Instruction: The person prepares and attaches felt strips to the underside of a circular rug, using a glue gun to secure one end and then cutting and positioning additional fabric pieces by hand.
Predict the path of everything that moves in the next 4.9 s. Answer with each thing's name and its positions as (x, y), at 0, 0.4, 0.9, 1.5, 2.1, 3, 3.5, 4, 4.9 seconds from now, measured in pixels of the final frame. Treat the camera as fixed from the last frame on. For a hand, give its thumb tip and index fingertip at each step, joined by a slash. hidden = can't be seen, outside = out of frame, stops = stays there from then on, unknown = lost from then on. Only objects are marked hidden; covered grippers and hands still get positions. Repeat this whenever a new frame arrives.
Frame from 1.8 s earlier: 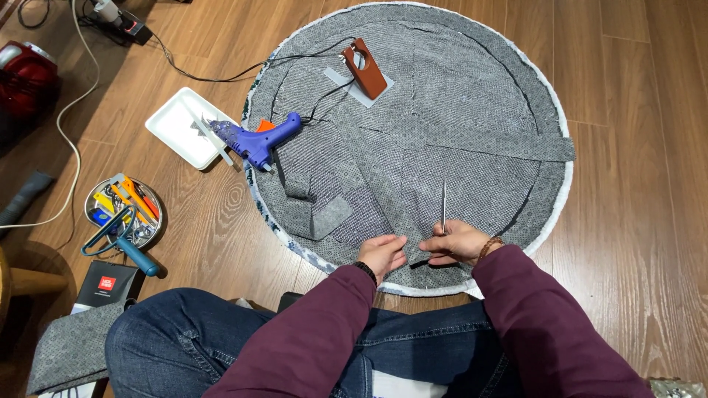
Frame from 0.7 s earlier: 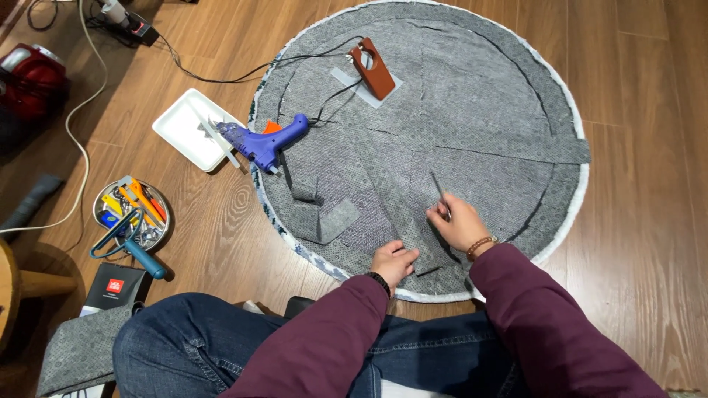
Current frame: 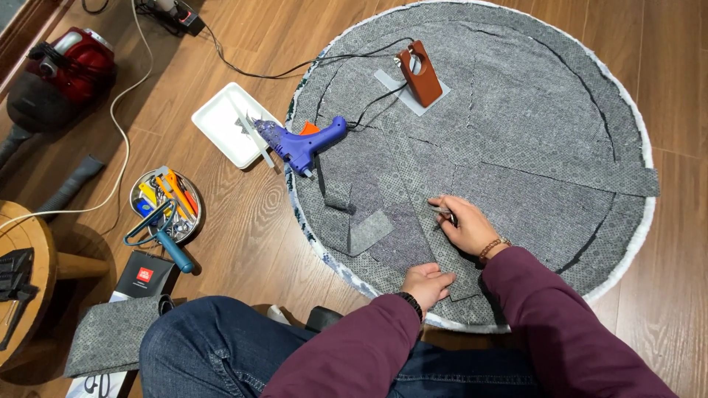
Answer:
metal scissors: (445, 212) (432, 202) (432, 196) (432, 189) (433, 188) (431, 184) stops
long gray felt strip: (426, 208) (418, 200) (418, 199) (417, 192) stops
left hand: (458, 274)/(437, 269) (458, 275)/(443, 268) (459, 275)/(440, 271) (456, 282)/(435, 250) (462, 281)/(469, 258) (467, 291)/(472, 276) (473, 290)/(472, 274) (472, 288)/(464, 256) (478, 293)/(468, 256)
right hand: (436, 219)/(448, 218) (424, 205)/(435, 206) (424, 205)/(438, 200) stops

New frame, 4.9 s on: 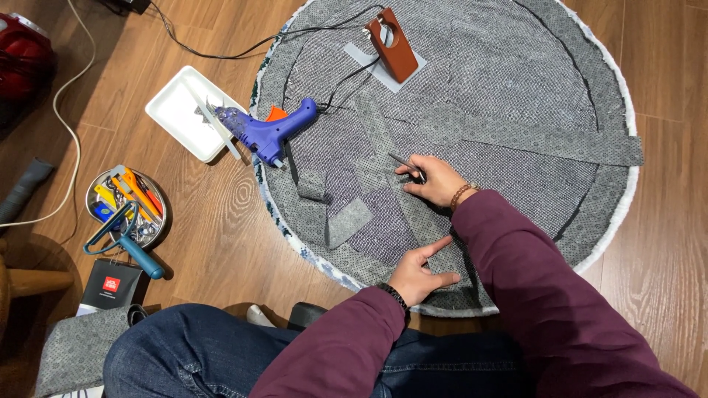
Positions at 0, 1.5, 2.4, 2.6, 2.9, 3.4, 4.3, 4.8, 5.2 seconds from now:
metal scissors: (408, 166) (483, 206) (490, 206) (495, 217) (503, 258) (502, 275) (493, 267) stops
long gray felt strip: (395, 175) (403, 189) (402, 185) (400, 183) (396, 175) (399, 169) (403, 175) (406, 177) (409, 178)
left hand: (461, 279)/(450, 240) (452, 244)/(444, 212) (447, 249)/(441, 202) (445, 245)/(438, 197) (446, 236)/(438, 187) (441, 227)/(432, 180) (452, 239)/(445, 189) (456, 241)/(450, 188) (460, 244)/(453, 190)
right hand: (404, 189)/(415, 178) (457, 241)/(470, 233) (463, 241)/(473, 233) (504, 229)/(478, 241) (506, 297)/(486, 288) (552, 291)/(506, 329) (535, 284)/(493, 323) (537, 285)/(498, 324) (541, 287)/(501, 324)

